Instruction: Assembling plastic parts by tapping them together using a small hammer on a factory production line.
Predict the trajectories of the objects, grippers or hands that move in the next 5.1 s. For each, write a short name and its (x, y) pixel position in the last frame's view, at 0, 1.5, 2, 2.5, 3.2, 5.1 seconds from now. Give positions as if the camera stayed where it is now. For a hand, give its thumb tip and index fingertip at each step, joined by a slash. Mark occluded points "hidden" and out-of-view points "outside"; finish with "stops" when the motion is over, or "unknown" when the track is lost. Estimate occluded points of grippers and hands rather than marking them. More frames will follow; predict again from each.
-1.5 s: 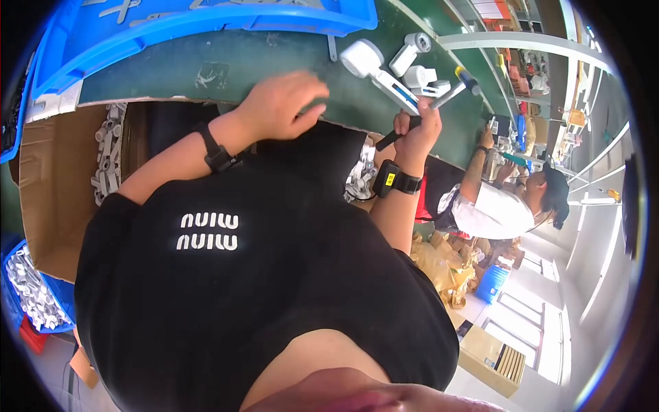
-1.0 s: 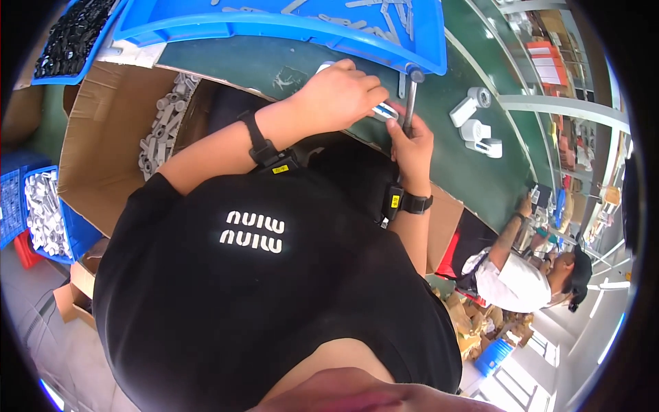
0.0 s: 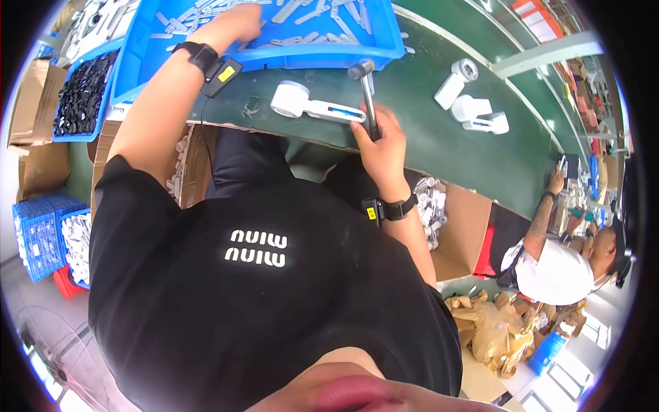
small hammer with yellow tip: (368, 99) (361, 91) (355, 97) (356, 90) (367, 88) (402, 144)
white handheld fan housing: (315, 107) (330, 113) (333, 112) (329, 104) (326, 102) (337, 101)
gray plastic cover strip: hidden (335, 108) (340, 109) (341, 109) (344, 110) (325, 122)
left hand: (256, 26)/(250, 22) (319, 117)/(315, 108) (328, 119)/(329, 106) (329, 115)/(329, 110) (326, 112)/(329, 110) (307, 124)/(331, 122)
right hand: (355, 120)/(362, 104) (353, 111)/(354, 109) (351, 114)/(353, 110) (351, 108)/(352, 106) (362, 107)/(375, 92) (391, 168)/(405, 139)

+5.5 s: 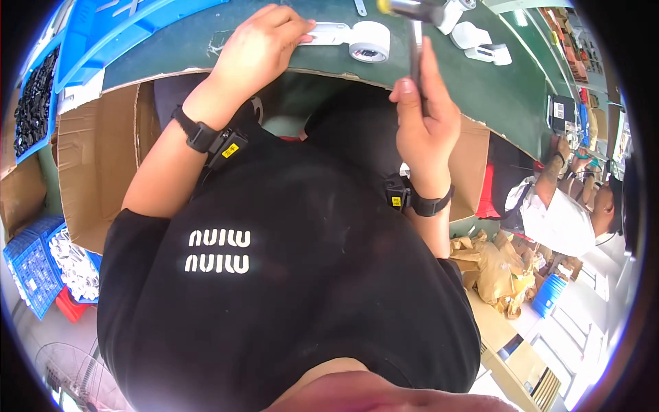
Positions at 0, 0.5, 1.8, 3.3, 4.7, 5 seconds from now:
small hammer with yellow tip: (416, 51) (378, 59) (409, 48) (406, 43) (355, 6) (347, 10)
white handheld fan housing: (340, 36) (341, 35) (336, 35) (273, 28) (284, 30) (292, 30)
gray plastic cover strip: (324, 28) (325, 28) (306, 24) hidden hidden hidden
left hand: (306, 38)/(313, 22) (306, 33)/(318, 24) (305, 35)/outside outside (286, 28)/outside (290, 28)/(282, 20)
right hand: (402, 82)/(420, 42) (378, 82)/(384, 45) (391, 78)/(404, 41) (389, 65)/(389, 44) (336, 27)/(337, 28) (332, 28)/(333, 26)

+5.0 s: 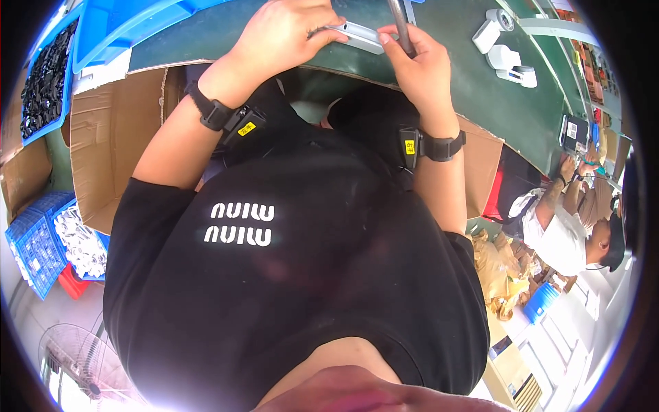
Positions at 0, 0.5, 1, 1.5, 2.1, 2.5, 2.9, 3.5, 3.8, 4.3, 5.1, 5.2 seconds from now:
small hammer with yellow tip: (401, 23) (394, 26) (398, 34) (441, 74) (451, 70) (439, 77) (429, 77) (415, 58) (388, 47) (455, 60) (404, 53) (407, 52)
white handheld fan housing: (342, 32) (358, 39) (364, 39) (364, 39) (360, 36) (369, 50) (314, 46) (365, 31) (363, 32) (372, 30) stops
gray plastic cover strip: (358, 30) (366, 34) (371, 36) (377, 40) (377, 39) (384, 55) (318, 50) (341, 27) (336, 27) (345, 27) (355, 29) (354, 29)
left hand: (350, 36)/(343, 26) (353, 35)/(352, 27) (351, 39)/(350, 39) (353, 37)/(355, 37) (355, 37)/(358, 33) (372, 54)/(389, 45) (328, 59)/(346, 33) (341, 32)/(345, 1) (344, 34)/(345, 0) (344, 34)/(345, 5) (348, 36)/(353, 21) (349, 36)/(354, 21)
right hand: (384, 38)/(384, 35) (381, 37)/(382, 36) (384, 37)/(384, 30) (438, 98)/(446, 72) (434, 91)/(446, 62) (432, 99)/(442, 72) (425, 99)/(432, 72) (411, 84)/(417, 52) (399, 76)/(401, 45) (428, 82)/(437, 49) (416, 80)/(423, 53) (415, 73)/(420, 44)

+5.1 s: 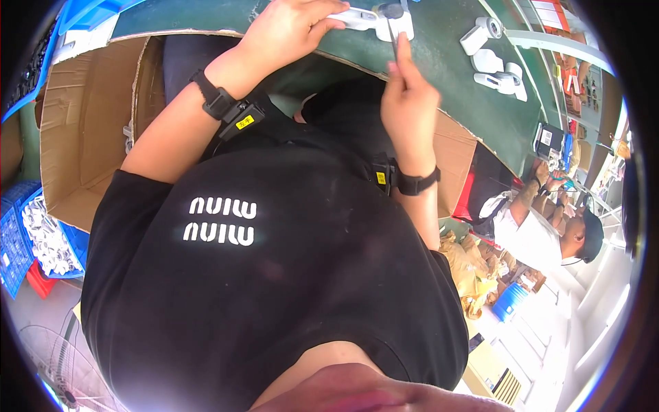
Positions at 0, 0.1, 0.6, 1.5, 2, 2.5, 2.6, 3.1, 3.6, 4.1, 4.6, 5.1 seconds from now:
small hammer with yellow tip: (395, 43) (400, 41) (432, 44) (428, 48) (477, 35) (498, 99) (498, 108) (405, 25) (381, 14) (395, 17) (405, 23) (417, 27)
white handheld fan housing: (367, 20) (366, 19) (366, 19) (299, 31) (98, 127) hidden hidden hidden hidden hidden hidden hidden
white handheld fan housing: (480, 35) (480, 35) (480, 35) (480, 35) (486, 34) (460, 53) (445, 63) (325, 23) (335, 20) (336, 19) (314, 18) (314, 18)
gray plastic cover strip: (352, 13) (352, 13) (344, 12) (270, 27) (93, 135) hidden hidden hidden hidden hidden hidden hidden
left hand: (344, 19)/(351, 6) (345, 19)/(353, 6) (342, 20)/outside (256, 35)/(266, 18) (76, 145)/(81, 144) (144, 146)/(142, 147) (145, 136)/(143, 137) (149, 72)/(154, 58) (336, 27)/(341, 14) (335, 29)/(342, 23) (348, 0)/outside outside
right hand: (405, 69)/(414, 45) (406, 62)/(414, 36) (421, 66)/(446, 41) (409, 60)/(417, 53) (457, 32)/(477, 43) (487, 88)/(474, 92) (486, 95)/(473, 99) (390, 31)/(379, 33) (372, 25)/(361, 21) (380, 29)/(368, 20) (388, 35)/(376, 23) (398, 35)/(389, 20)

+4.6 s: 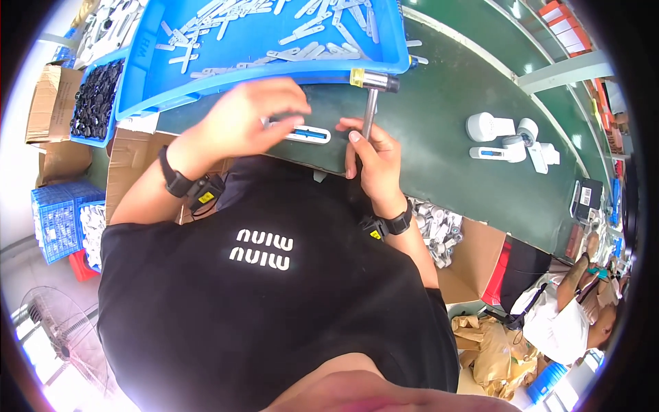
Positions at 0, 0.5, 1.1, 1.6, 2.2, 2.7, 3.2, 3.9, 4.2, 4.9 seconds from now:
small hammer with yellow tip: (370, 115) (383, 116) (390, 113) (351, 115) (349, 109) (346, 106) (338, 110) (387, 154) (352, 156) (359, 156)
white handheld fan housing: (288, 132) (288, 132) (288, 132) (290, 128) (300, 126) (302, 124) (301, 123) (309, 126) (305, 127) (312, 120)
gray plastic cover strip: hidden hidden (294, 80) (300, 127) (303, 125) (303, 124) (303, 123) (310, 130) (304, 131) (315, 122)
left hand: (294, 115)/(301, 107) (297, 45)/(304, 39) (274, 70)/(281, 59) (274, 121)/(279, 122) (291, 132)/(285, 116) (288, 130)/(282, 122) (291, 131)/(284, 122) (303, 136)/(297, 128) (300, 136)/(295, 130) (304, 128)/(304, 114)
right hand: (351, 133)/(341, 122) (365, 130)/(355, 115) (367, 119)/(359, 104) (331, 124)/(327, 122) (328, 122)/(333, 126) (325, 122)/(335, 122) (322, 124)/(329, 123) (370, 172)/(381, 142) (365, 182)/(370, 149) (358, 180)/(357, 149)

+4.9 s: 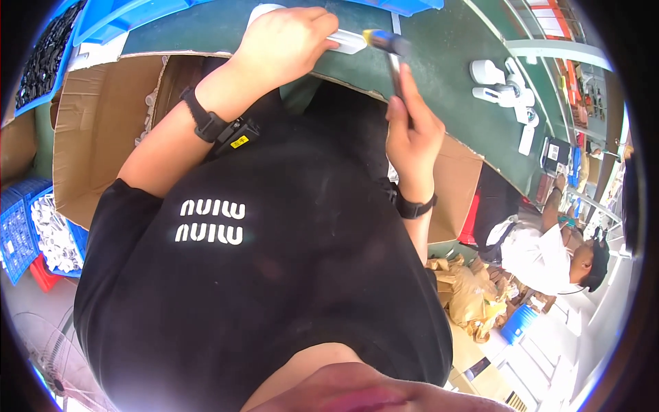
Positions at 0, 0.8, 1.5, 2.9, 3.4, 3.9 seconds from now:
small hammer with yellow tip: (395, 74) (399, 63) (404, 43) (406, 42) (376, 50) (415, 51)
white handheld fan housing: (329, 38) (318, 26) (318, 27) (319, 27) (317, 28) outside
gray plastic cover strip: (346, 36) (303, 25) (297, 28) (299, 29) (294, 30) hidden
left hand: (332, 41)/(334, 26) (293, 38)/(291, 24) (301, 41)/(296, 22) (305, 41)/(294, 27) (297, 42)/(290, 16) (342, 11)/outside
right hand: (391, 99)/(396, 66) (396, 83)/(401, 49) (378, 65)/(389, 28) (380, 65)/(393, 29) (369, 70)/(376, 37) (423, 58)/(417, 35)

